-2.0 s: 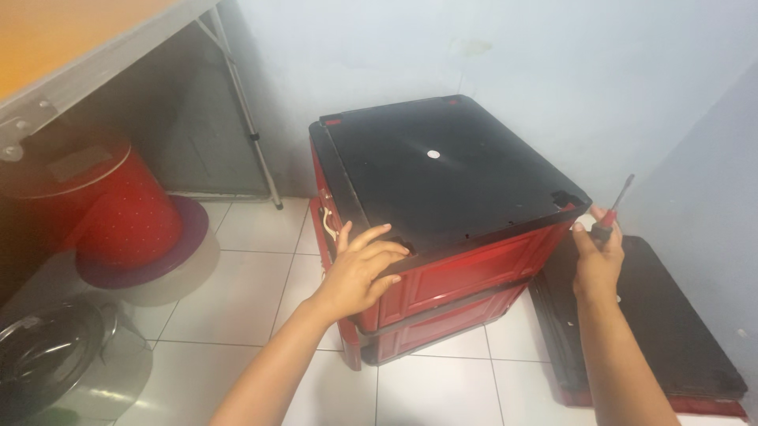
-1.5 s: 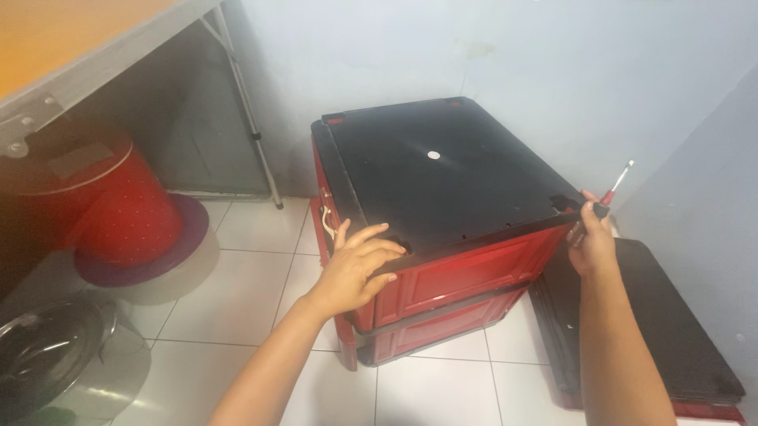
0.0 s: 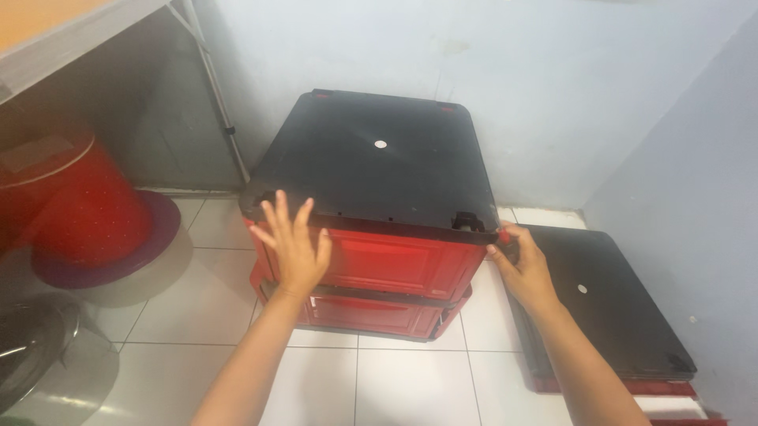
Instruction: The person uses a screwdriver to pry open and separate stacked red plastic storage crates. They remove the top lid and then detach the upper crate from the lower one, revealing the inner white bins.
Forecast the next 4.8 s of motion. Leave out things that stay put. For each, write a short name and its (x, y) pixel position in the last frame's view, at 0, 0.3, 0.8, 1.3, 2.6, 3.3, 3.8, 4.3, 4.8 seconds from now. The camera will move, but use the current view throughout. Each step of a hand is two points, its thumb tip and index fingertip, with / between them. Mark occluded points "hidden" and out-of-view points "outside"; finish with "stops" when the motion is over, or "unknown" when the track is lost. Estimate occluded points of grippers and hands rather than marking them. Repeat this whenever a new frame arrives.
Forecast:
red and black screwdriver: (505, 238) (506, 233) (503, 235) (467, 279) (484, 223) (475, 225) (472, 227) (449, 235) (475, 224)
black plastic lid panel: (378, 157) (380, 157) (381, 157) (384, 165) (391, 165) (390, 167) (392, 165) (387, 162) (386, 155)
stacked red plastic crates: (370, 248) (374, 248) (376, 249) (369, 261) (355, 251) (349, 257) (351, 261) (392, 272) (389, 253)
left hand: (324, 232)/(308, 201) (367, 241)/(363, 207) (376, 244)/(367, 210) (350, 242)/(342, 208) (425, 298)/(421, 288) (422, 303)/(412, 289) (416, 304)/(408, 292) (382, 297)/(370, 285) (335, 269)/(319, 252)
right hand: (491, 245)/(502, 229) (492, 241)/(503, 230) (493, 241)/(501, 235) (466, 280)/(478, 275) (488, 233)/(486, 211) (481, 230)/(485, 214) (487, 227)/(485, 216) (474, 239)/(468, 222) (483, 232)/(478, 201)

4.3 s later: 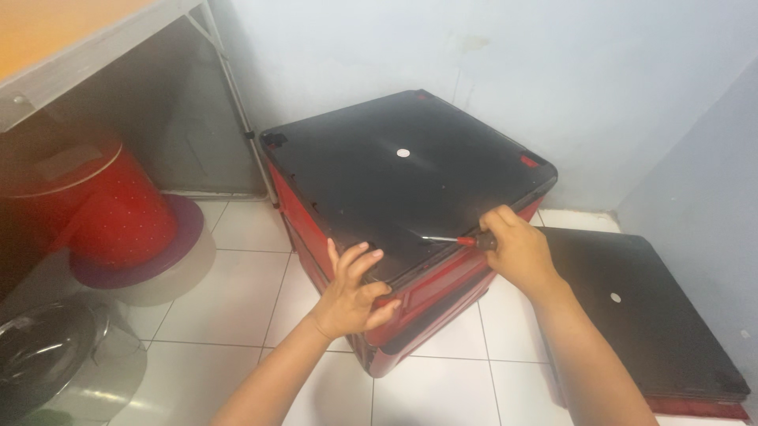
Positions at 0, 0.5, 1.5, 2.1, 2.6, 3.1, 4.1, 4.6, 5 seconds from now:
red and black screwdriver: (467, 241) (494, 231) (536, 251) (554, 249) (435, 293) (438, 285) (467, 278) (532, 240) (562, 243)
black plastic lid panel: (403, 167) (402, 160) (392, 163) (426, 165) (427, 160) stops
stacked red plastic crates: (409, 278) (406, 259) (394, 261) (424, 260) (427, 256) (427, 256) (427, 256) (421, 254) (421, 251)
left hand: (398, 304)/(385, 292) (351, 274)/(334, 258) (280, 232)/(276, 215) (335, 242)/(328, 221) (340, 251)/(327, 222) (341, 249)/(330, 221) (340, 249)/(327, 223) (371, 253)/(379, 242) (399, 251)/(402, 227)
right hand: (493, 246)/(487, 228) (503, 239)/(498, 206) (522, 275)/(529, 225) (551, 273)/(569, 222) (431, 299)/(424, 304) (442, 290)/(431, 299) (477, 294)/(471, 282) (532, 253)/(539, 232) (552, 250)/(564, 233)

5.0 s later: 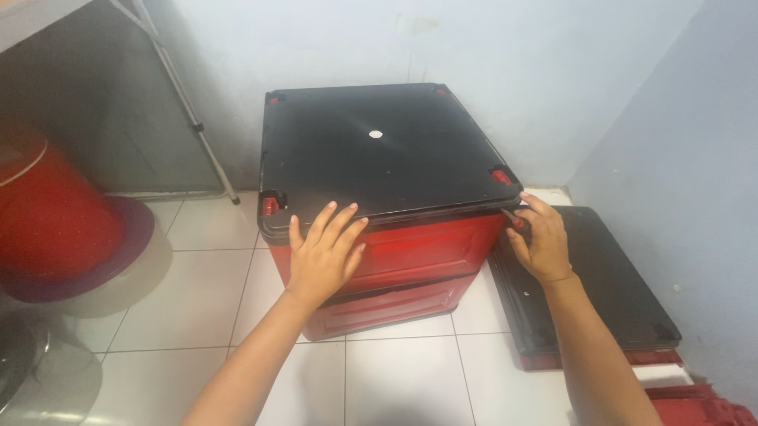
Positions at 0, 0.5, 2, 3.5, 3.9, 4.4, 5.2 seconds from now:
red and black screwdriver: (519, 222) (517, 226) (512, 235) (495, 249) (490, 231) (520, 198) (518, 197)
left hand: (361, 244)/(362, 220) (342, 233)/(342, 213) (412, 230)/(411, 201) (289, 224)/(252, 177) (264, 196)/(213, 166) (244, 195)/(222, 172) (239, 192)/(254, 195)
right hand: (511, 230)/(520, 212) (512, 240)/(516, 223) (517, 248)/(512, 239) (507, 269)/(511, 264) (500, 250)/(500, 236) (501, 207)/(495, 190) (499, 204)/(499, 189)

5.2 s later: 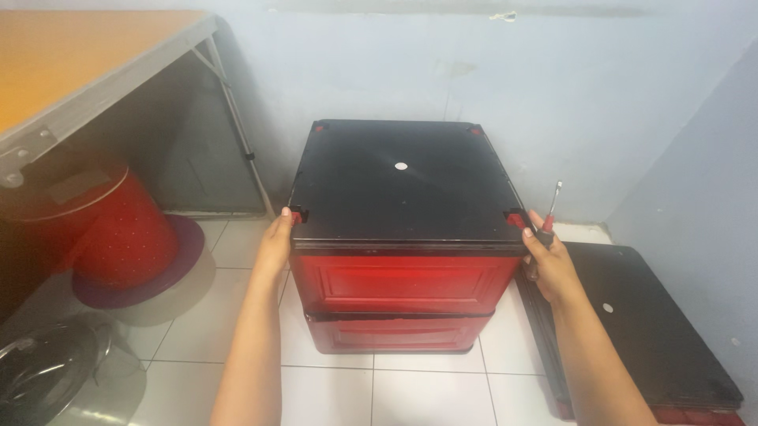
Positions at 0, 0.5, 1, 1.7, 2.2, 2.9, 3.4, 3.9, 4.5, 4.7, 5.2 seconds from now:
red and black screwdriver: (548, 224) (549, 226) (550, 231) (580, 218) (633, 217) (736, 286) outside (722, 409) (655, 392) (645, 389) (636, 382)
black plastic lid panel: (403, 179) (403, 177) (400, 171) (404, 153) (459, 118) (590, 151) (715, 245) (667, 276) (632, 296) (630, 297) (626, 295)
left hand: (285, 209)/(297, 212) (286, 211)/(285, 199) (278, 204)/(277, 185) (274, 204)/(268, 182) (323, 198)/(306, 162) (425, 198)/(416, 166) (587, 188)/(559, 152) (583, 316)/(568, 277) (538, 358)/(534, 322) (528, 361)/(526, 326) (524, 359)/(522, 328)
right hand: (528, 230)/(529, 215) (521, 232)/(525, 211) (523, 236)/(525, 214) (541, 226)/(545, 210) (604, 216)/(586, 205) (707, 293)/(692, 290) outside/(733, 399) (684, 392)/(672, 388) (623, 369)/(616, 370) (616, 365)/(615, 362) (608, 361)/(604, 360)

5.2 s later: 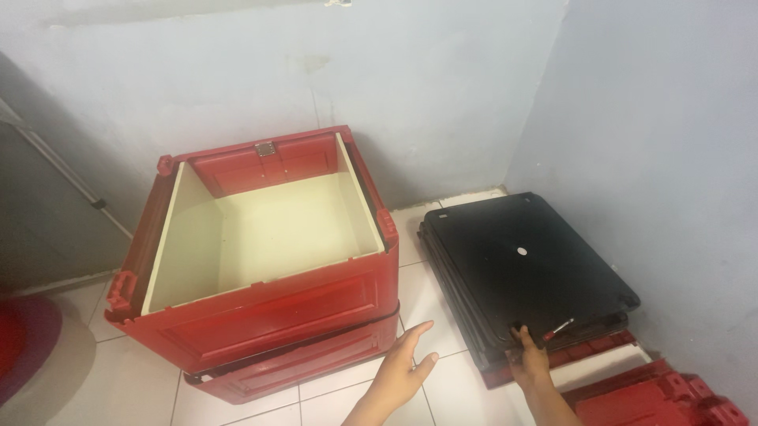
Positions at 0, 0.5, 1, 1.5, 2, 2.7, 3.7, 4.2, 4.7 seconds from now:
red and black screwdriver: (548, 336) (549, 336) (549, 345) (517, 331) (455, 287) (393, 210) (414, 222) (420, 237) (425, 221)
stacked red plastic crates: (263, 260) (263, 260) (263, 260) (263, 260) (263, 260) (268, 269) (273, 272) (283, 276) (290, 269)
left hand: (435, 359)/(429, 325) (437, 358)/(433, 325) (437, 358)/(433, 324) (445, 355)/(447, 327) (317, 321)/(328, 302) (203, 299)/(194, 299) (215, 307)/(190, 297) (314, 371)/(323, 350) (300, 358)/(315, 336)
right hand: (522, 323)/(520, 322) (519, 333)/(515, 335) (523, 347)/(521, 347) (496, 348)/(495, 338) (443, 298)/(445, 289) (381, 229)/(377, 220) (392, 234)/(388, 232) (396, 243)/(394, 241) (398, 224)/(400, 236)

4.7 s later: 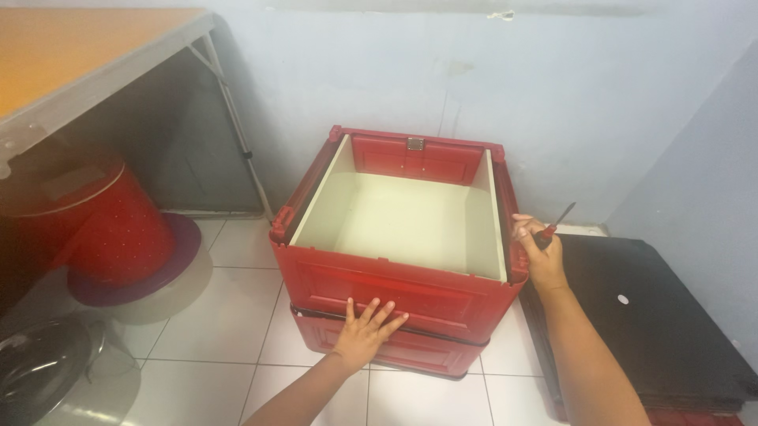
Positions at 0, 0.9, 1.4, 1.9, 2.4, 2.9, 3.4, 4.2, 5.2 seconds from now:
red and black screwdriver: (548, 231) (498, 264) (523, 256) (493, 261) (461, 256) (446, 307) (416, 337) (409, 340) (416, 325)
stacked red plastic crates: (399, 248) (416, 246) (416, 241) (420, 235) (430, 234) (424, 224) (421, 224) (419, 221) (427, 223)
left hand: (386, 332)/(405, 315) (353, 311)/(368, 285) (404, 313)/(366, 290) (380, 295)/(351, 271) (360, 280)/(346, 262) (380, 279)/(380, 260) (390, 282)/(376, 268) stops
right hand: (519, 227)/(517, 240) (479, 262)/(492, 267) (499, 266)/(505, 252) (473, 268)/(489, 255) (443, 261)/(457, 250) (439, 322)/(445, 304) (419, 349)/(416, 351) (405, 354)/(404, 353) (417, 337)/(409, 323)

